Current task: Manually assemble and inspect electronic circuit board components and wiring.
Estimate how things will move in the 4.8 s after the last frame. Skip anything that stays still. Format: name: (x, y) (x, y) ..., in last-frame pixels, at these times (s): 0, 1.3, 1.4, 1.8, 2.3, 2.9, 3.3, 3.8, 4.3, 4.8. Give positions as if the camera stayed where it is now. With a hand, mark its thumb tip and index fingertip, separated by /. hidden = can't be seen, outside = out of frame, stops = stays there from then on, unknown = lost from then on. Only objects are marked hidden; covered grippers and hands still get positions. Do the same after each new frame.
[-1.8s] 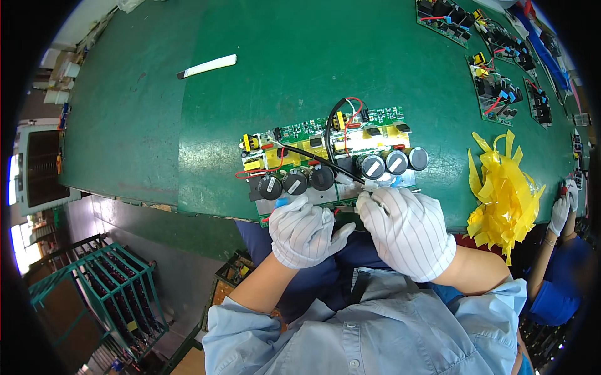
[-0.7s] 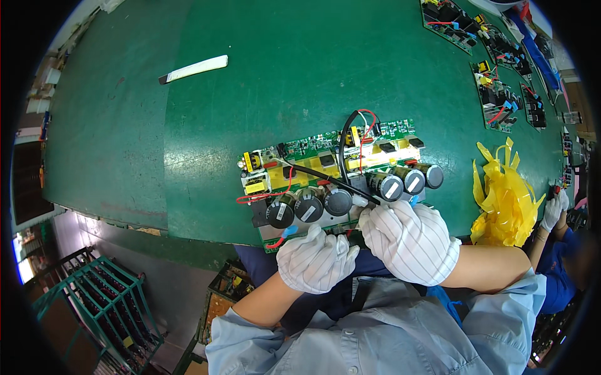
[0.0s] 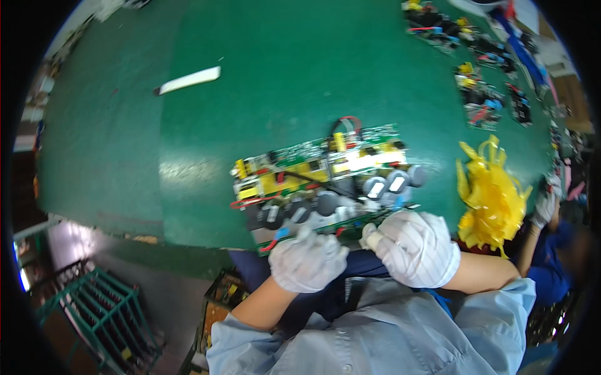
green circuit board with black capacitors: (372, 174) (363, 163) (361, 164) (363, 159) (363, 165) (360, 164) (361, 165) (360, 169) (369, 171) (369, 171)
metal blade with white-wrapped handle: (368, 234) hidden hidden hidden (345, 212) (338, 216) (341, 217) (391, 226) (464, 256) (482, 251)
strip of yellow tape: (370, 157) (361, 150) (360, 152) (361, 151) (362, 148) (359, 148) (360, 149) stops
left hand: (338, 245)/(336, 239) (336, 238)/(309, 224) (334, 239)/(308, 226) (335, 237)/(309, 224) (333, 232)/(311, 217) (328, 234)/(311, 218) (329, 233)/(312, 216) (333, 246)/(315, 207) (434, 260)/(464, 230) (461, 210)/(477, 185)
right hand: (378, 244)/(368, 234) (359, 226)/(360, 216) (358, 221)/(360, 213) (365, 219)/(361, 206) (366, 218)/(365, 201) (360, 216)/(360, 202) (362, 217)/(361, 207) (407, 225)/(411, 217) (461, 264)/(474, 252) (476, 260)/(486, 249)

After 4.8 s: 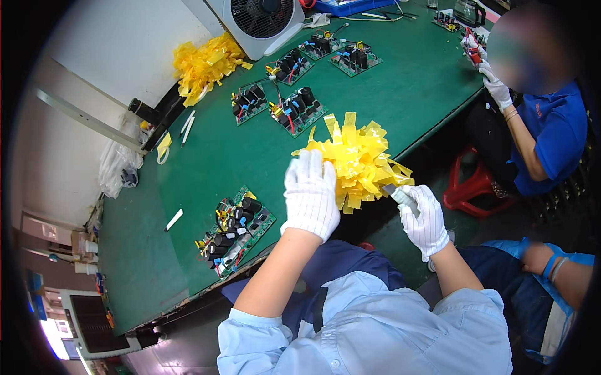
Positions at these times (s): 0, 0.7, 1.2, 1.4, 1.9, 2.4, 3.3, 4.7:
green circuit board with black capacitors: (221, 248) (221, 248) (221, 248) (221, 248) (219, 244) (224, 241) (227, 239) (201, 254)
green circuit board with black capacitors: (247, 216) (247, 216) (247, 216) (247, 216) (250, 213) (253, 213) (254, 210) (228, 214)
metal blade with white-wrapped handle: (401, 196) (390, 203) (361, 231) (350, 232) (290, 207) (285, 213) (288, 212) (304, 206)
left hand: (323, 189)/(320, 161) (320, 212)/(323, 175) (263, 220)/(249, 202) (197, 255)/(192, 247) (241, 253)/(240, 252) (235, 251)/(235, 253) (239, 273)/(202, 241) (192, 247)/(197, 237)
right hand: (404, 208)/(402, 191) (382, 212)/(384, 193) (351, 234)/(348, 215) (344, 238)/(335, 223) (285, 213)/(278, 198) (281, 218)/(276, 204) (284, 220)/(278, 204) (297, 206)/(288, 191)

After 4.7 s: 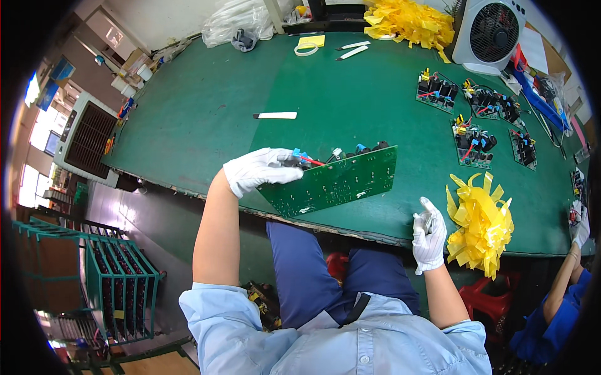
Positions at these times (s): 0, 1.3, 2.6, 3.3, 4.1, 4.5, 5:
green circuit board with black capacitors: (296, 186) (309, 191) (292, 193) (288, 183) stops
green circuit board with black capacitors: (362, 173) (371, 175) (340, 212) (364, 163) (364, 153) stops
metal blade with white-wrapped handle: (421, 225) (446, 170) hidden hidden hidden hidden hidden
left hand: (300, 174)/(304, 163) (330, 183)/(314, 148) (303, 170)/(301, 147) (292, 158)/(283, 149) (286, 153)/(286, 142) stops
right hand: (414, 219)/(420, 200) (433, 163)/(427, 147) (325, 174)/(334, 173) (310, 161)/(320, 163) stops

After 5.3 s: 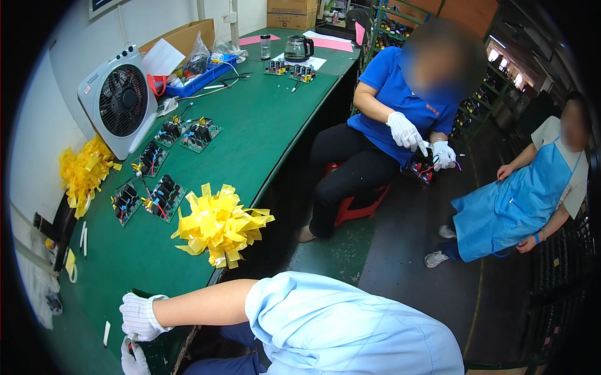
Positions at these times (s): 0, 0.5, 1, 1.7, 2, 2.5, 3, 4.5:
green circuit board with black capacitors: (156, 355) hidden hidden (156, 357) (156, 356) (155, 353) (152, 344) (149, 345)
green circuit board with black capacitors: (142, 293) (142, 293) (143, 294) (141, 293) (140, 293) (141, 290) (165, 321) (156, 313)
metal blade with white-wrapped handle: hidden hidden hidden hidden hidden hidden (139, 319) (127, 314)
right hand: (136, 336)/(140, 330) (136, 336)/(139, 330) (137, 337)/(140, 330) (136, 337)/(140, 331) (137, 337)/(140, 330) (136, 334)/(139, 327) (143, 320)/(134, 319) (122, 316)/(128, 310)

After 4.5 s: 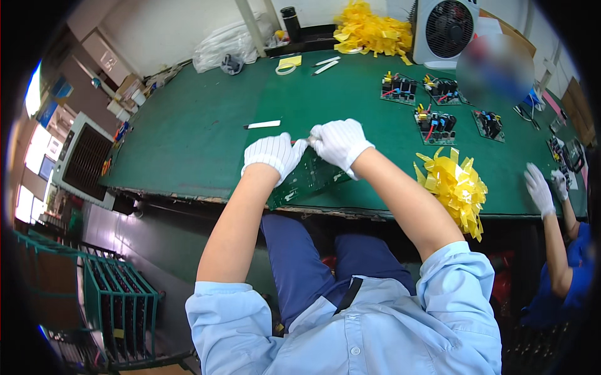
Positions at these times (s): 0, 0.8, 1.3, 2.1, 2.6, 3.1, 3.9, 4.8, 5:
green circuit board with black capacitors: (293, 178) (283, 156) (263, 128) (259, 170) stops
green circuit board with black capacitors: (338, 173) (330, 150) (334, 123) (350, 162) (350, 167) (340, 202) (335, 212) stops
metal blade with white-wrapped handle: (315, 142) (303, 108) (313, 142) (331, 205) (330, 258) (393, 228) (367, 223) stops
strip of yellow tape: hidden hidden hidden hidden hidden (351, 193) (350, 200) (351, 207) (352, 208)
left hand: (302, 141)/(283, 144) (297, 115)/(270, 113) (273, 122)/(251, 117) (326, 161)/(317, 147) (351, 161)/(338, 156) (326, 208)/(336, 180) (357, 204)/(356, 191) (362, 201)/(353, 190) (362, 200)/(353, 190)
right hand: (310, 139)/(318, 142) (303, 114)/(313, 117) (332, 116)/(338, 118) (338, 197)/(324, 178) (330, 243)/(312, 229) (390, 237)/(394, 213) (376, 233)/(376, 218) stops

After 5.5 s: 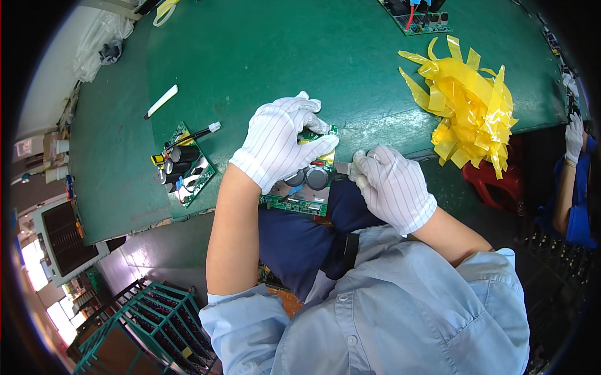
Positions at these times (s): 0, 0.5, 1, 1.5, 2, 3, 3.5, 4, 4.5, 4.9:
metal blade with white-wrapped handle: (347, 169) (347, 173) (345, 167) (339, 158) (329, 154) (320, 151) (409, 156) (517, 117) hidden hidden
strip of yellow tape: (322, 157) (322, 156) (323, 154) (318, 151) (313, 148) (307, 149) (377, 138) (503, 58) (484, 85) hidden
right hand: (361, 179)/(357, 159) (361, 180)/(359, 164) (357, 177)/(356, 159) (357, 171)/(337, 148) (352, 166)/(327, 150) (344, 163)/(330, 152) (435, 183)/(408, 147) (517, 132)/(520, 90) (498, 147)/(497, 114) (489, 149)/(496, 113)

